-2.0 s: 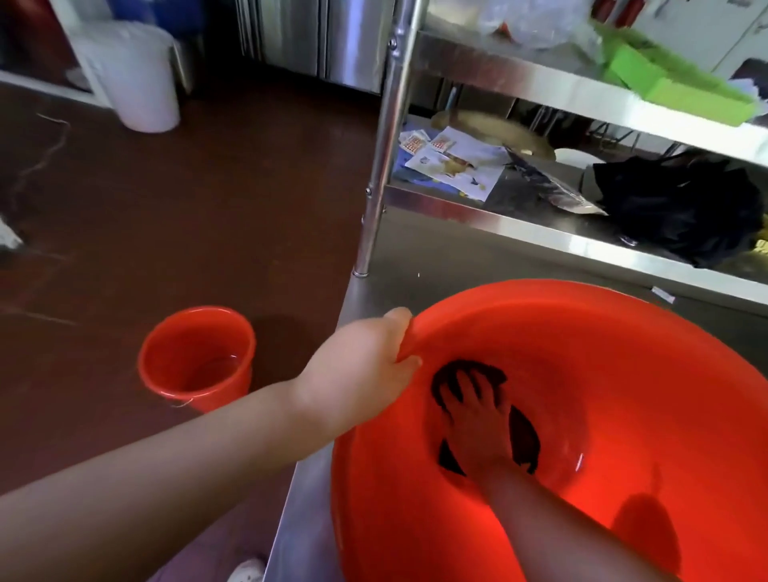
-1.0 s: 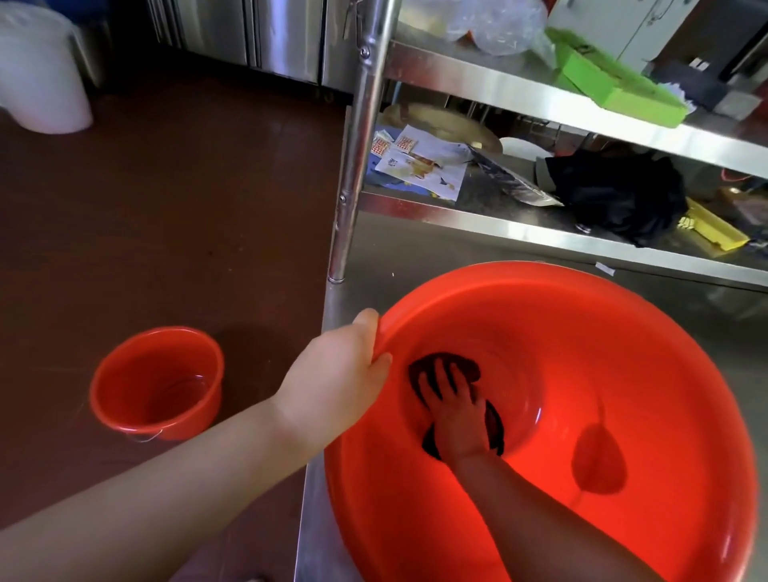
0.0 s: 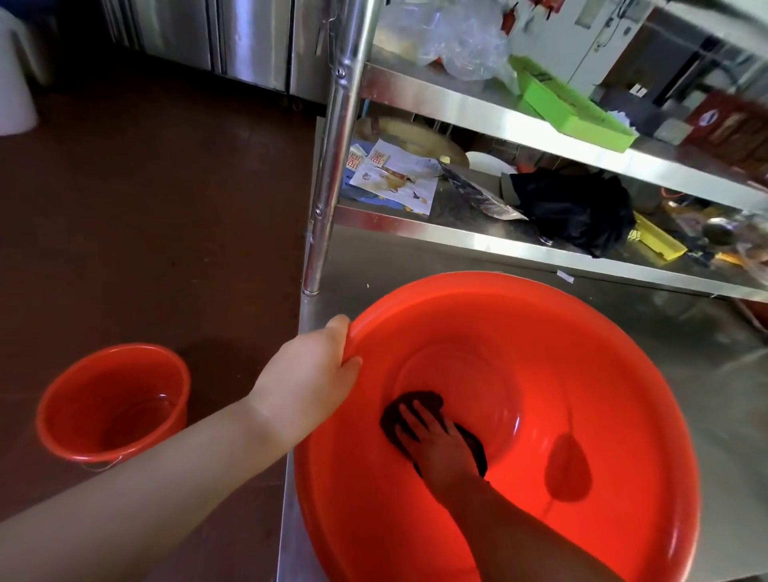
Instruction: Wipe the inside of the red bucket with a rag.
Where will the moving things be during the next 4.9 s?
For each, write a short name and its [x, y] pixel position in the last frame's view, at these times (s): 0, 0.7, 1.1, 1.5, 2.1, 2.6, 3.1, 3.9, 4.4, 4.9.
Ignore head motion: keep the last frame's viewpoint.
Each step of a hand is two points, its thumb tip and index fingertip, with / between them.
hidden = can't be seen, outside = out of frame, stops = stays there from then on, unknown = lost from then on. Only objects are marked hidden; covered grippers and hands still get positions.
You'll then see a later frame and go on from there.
large red plastic bucket: [494, 432] [491, 425] [453, 427] [454, 422] [421, 403] [414, 394] [441, 399] [445, 410] [459, 411] [463, 411]
dark gray rag: [430, 432] [422, 401] [407, 418] [394, 380] [439, 386] [408, 405] [418, 344] [405, 352] [439, 260] [486, 269]
left hand: [359, 350]/[346, 341] [346, 367]/[333, 355] [386, 302]/[372, 291] [365, 325]/[340, 330] [300, 326]/[289, 337] [278, 337]/[277, 339] [310, 327]/[308, 331] [329, 307]/[327, 310] [356, 302]/[358, 308] [363, 309]/[366, 315]
right hand: [416, 476]/[397, 438] [387, 407]/[378, 374] [376, 434]/[356, 400] [359, 390]/[351, 354] [405, 398]/[442, 358] [398, 403]/[431, 384] [393, 360]/[385, 311] [417, 385]/[391, 334] [419, 298]/[412, 235] [454, 286]/[477, 239]

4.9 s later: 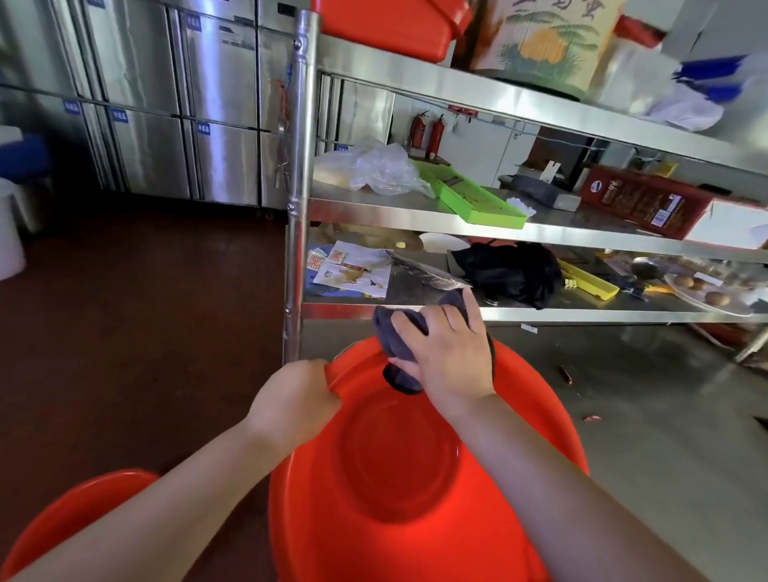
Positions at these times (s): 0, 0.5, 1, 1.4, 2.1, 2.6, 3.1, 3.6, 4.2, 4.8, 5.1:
large red plastic bucket: [422, 468] [425, 462] [424, 460] [405, 461] [452, 457] [439, 466] [394, 433] [408, 452] [389, 423] [374, 420] [401, 436]
dark gray rag: [420, 338] [453, 351] [447, 343] [475, 372] [463, 336] [443, 348] [468, 354] [468, 352] [483, 364] [502, 459] [554, 469]
left hand: [324, 390]/[326, 395] [370, 377]/[352, 322] [369, 362]/[343, 370] [336, 378]/[320, 342] [353, 387]/[341, 392] [391, 371]/[380, 327] [315, 365]/[311, 378] [335, 364]/[316, 356] [313, 342]/[302, 363] [293, 359]/[286, 362] [327, 376]/[325, 382]
right hand: [398, 357]/[407, 316] [448, 364]/[455, 325] [445, 356]/[449, 312] [472, 372]/[478, 328] [475, 353]/[465, 310] [459, 366]/[439, 322] [465, 364]/[479, 319] [470, 344]/[461, 301] [477, 374]/[492, 321] [499, 428]/[532, 394] [560, 453]/[593, 402]

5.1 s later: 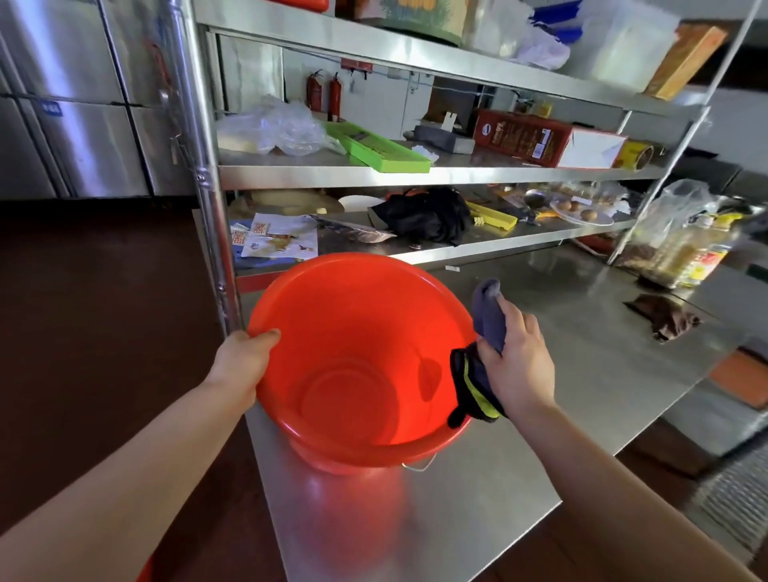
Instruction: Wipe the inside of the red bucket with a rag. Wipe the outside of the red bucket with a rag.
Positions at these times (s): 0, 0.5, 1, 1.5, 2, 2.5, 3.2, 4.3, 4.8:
large red plastic bucket: [358, 364] [370, 382] [416, 380] [461, 441] [404, 480] [398, 484] [396, 477] [392, 475] [381, 483]
dark gray rag: [480, 354] [520, 374] [528, 412] [544, 409] [453, 431] [425, 420] [495, 548] [486, 563] [441, 503]
left hand: [279, 328]/[279, 335] [284, 357]/[272, 371] [457, 435]/[432, 408] [421, 330]/[390, 348] [337, 334]/[335, 383] [335, 340]/[328, 376] [350, 340]/[331, 307] [322, 346]/[325, 355] [345, 332]/[330, 332]
right hand: [482, 341]/[499, 296] [512, 360]/[513, 319] [519, 408]/[509, 369] [541, 409]/[522, 369] [441, 462]/[403, 389] [394, 408]/[355, 389] [479, 566]/[439, 530] outside/[424, 554] [410, 516]/[374, 469]

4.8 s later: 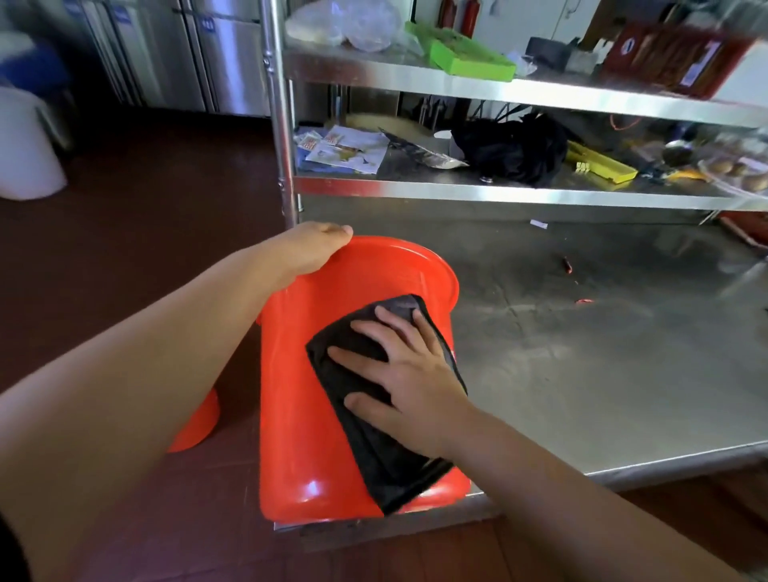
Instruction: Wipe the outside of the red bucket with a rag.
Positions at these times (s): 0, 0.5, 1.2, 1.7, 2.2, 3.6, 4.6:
large red plastic bucket: [358, 378] [366, 366] [359, 365] [366, 353] [359, 349] [341, 353] [358, 359]
dark gray rag: [384, 396] [379, 317] [389, 369] [390, 327] [387, 408] [364, 325] [386, 429]
left hand: [352, 227]/[347, 230] [339, 228]/[339, 242] [314, 227]/[321, 239] [297, 234]/[307, 248] [333, 214]/[338, 219] [284, 223]/[289, 246] [353, 225]/[347, 231]
right hand: [346, 393]/[331, 347] [337, 312]/[329, 274] [352, 357]/[340, 314] [352, 317]/[344, 275] [349, 423]/[337, 370] [333, 311]/[325, 271] [352, 443]/[345, 382]

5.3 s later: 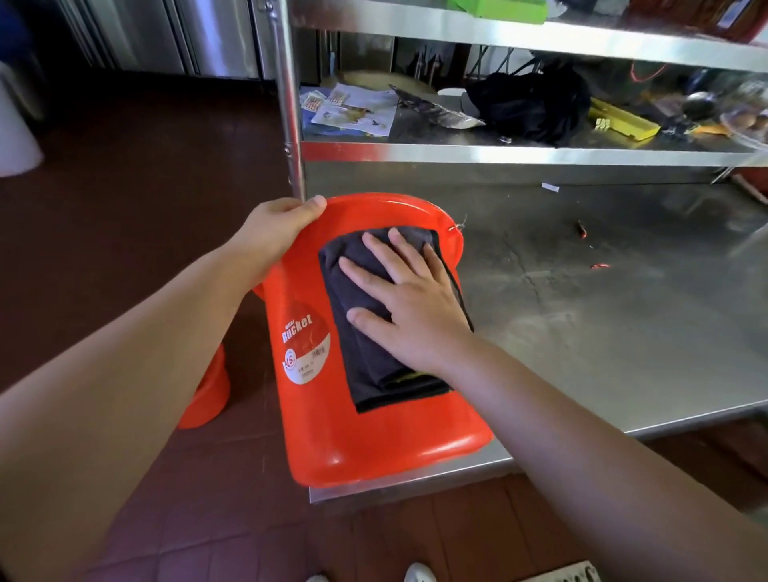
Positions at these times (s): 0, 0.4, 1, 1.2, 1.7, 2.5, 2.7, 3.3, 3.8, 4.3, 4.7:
large red plastic bucket: [368, 340] [353, 335] [392, 326] [401, 324] [376, 322] [376, 333] [377, 328] [417, 335] [387, 328] [389, 323] [380, 319]
dark gray rag: [390, 316] [394, 408] [414, 259] [445, 296] [437, 382] [432, 335] [445, 380] [456, 292] [427, 381] [419, 263] [419, 337]
left hand: [325, 196]/[326, 217] [303, 198]/[306, 223] [319, 203]/[319, 221] [332, 199]/[335, 219] [354, 183]/[346, 191] [331, 186]/[325, 218] [332, 187]/[333, 213] [362, 197]/[364, 216] [339, 188]/[350, 189] [364, 174]/[355, 195] [344, 178]/[340, 199]
right hand: [349, 309]/[341, 260] [358, 453]/[358, 365] [381, 239]/[372, 199] [407, 286]/[397, 237] [405, 405]/[384, 343] [404, 328]/[383, 278] [429, 388]/[411, 330] [425, 280]/[413, 235] [398, 408]/[376, 347] [385, 244]/[380, 204] [380, 328]/[368, 277]

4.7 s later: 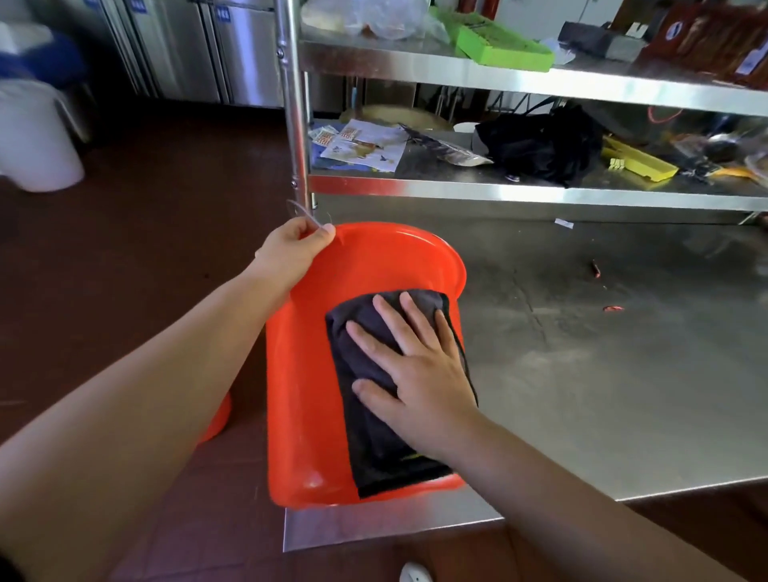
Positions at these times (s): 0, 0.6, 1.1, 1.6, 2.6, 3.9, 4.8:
large red plastic bucket: [364, 364] [370, 363] [375, 349] [403, 349] [372, 352] [345, 359] [361, 359]
dark gray rag: [396, 390] [400, 326] [424, 348] [451, 428] [434, 423] [385, 417] [404, 410]
left hand: [333, 220]/[330, 238] [297, 238]/[304, 244] [285, 250]/[266, 270] [363, 206]/[368, 216] [294, 240]/[313, 232] [274, 230]/[282, 252] [265, 252]/[275, 239]
right hand: [354, 378]/[348, 322] [367, 302]/[363, 262] [384, 335]/[380, 285] [415, 442]/[406, 379] [412, 441]/[393, 382] [357, 449]/[340, 377] [374, 435]/[349, 374]

